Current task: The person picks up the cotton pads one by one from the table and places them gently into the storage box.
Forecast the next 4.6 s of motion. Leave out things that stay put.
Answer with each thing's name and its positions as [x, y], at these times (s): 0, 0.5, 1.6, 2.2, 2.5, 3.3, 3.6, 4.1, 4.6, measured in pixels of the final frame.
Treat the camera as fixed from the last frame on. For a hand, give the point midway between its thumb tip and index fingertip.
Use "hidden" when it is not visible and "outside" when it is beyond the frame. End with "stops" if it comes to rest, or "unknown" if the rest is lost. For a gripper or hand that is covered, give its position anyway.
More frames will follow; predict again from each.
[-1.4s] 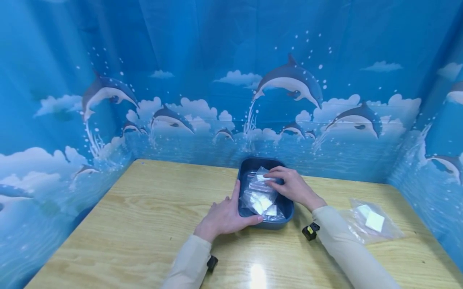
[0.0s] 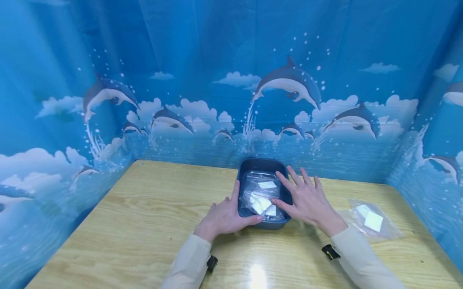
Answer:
cotton pad in larger clear plastic bag: [370, 223] [370, 223] [370, 223] [370, 223] [370, 223] [365, 225] [364, 224] [363, 222] [359, 214]
right hand: [275, 187] [287, 191] [324, 201] [344, 207] [358, 213] [368, 225] [367, 227] [368, 226] [365, 217]

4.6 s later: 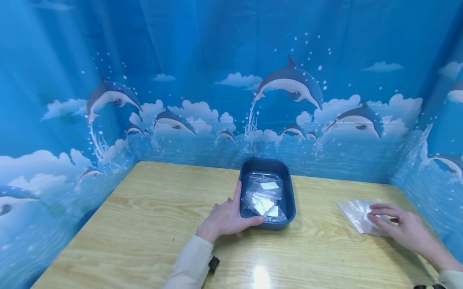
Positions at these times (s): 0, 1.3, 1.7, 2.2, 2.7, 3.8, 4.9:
cotton pad in larger clear plastic bag: [361, 215] [332, 197] [322, 192] [309, 187] [295, 185] [265, 193] [261, 197]
right hand: [369, 217] [340, 200] [329, 194] [317, 190] [305, 187] [275, 192] [267, 199]

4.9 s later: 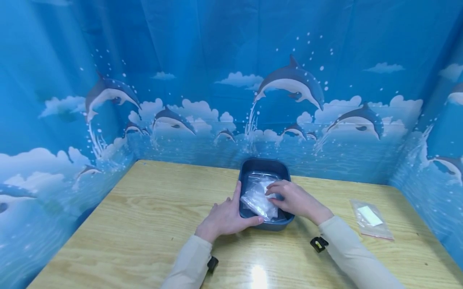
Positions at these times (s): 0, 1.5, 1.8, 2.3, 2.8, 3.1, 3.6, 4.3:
right hand: [267, 199] [303, 198] [315, 201] [333, 205] [350, 208] [359, 207] [368, 212] [370, 218]

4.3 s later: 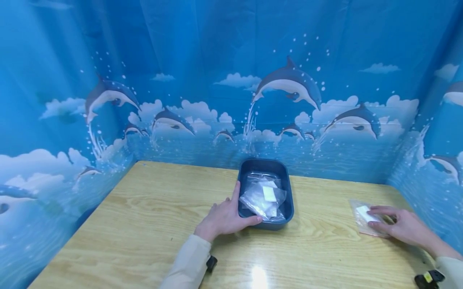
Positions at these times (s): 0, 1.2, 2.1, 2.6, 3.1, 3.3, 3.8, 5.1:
cotton pad in small clear zip bag: [369, 218] [363, 210] [340, 200] [325, 195] [313, 192] [306, 192] [288, 191] [256, 199]
right hand: [368, 217] [363, 210] [342, 201] [328, 196] [317, 194] [310, 194] [291, 194] [257, 202]

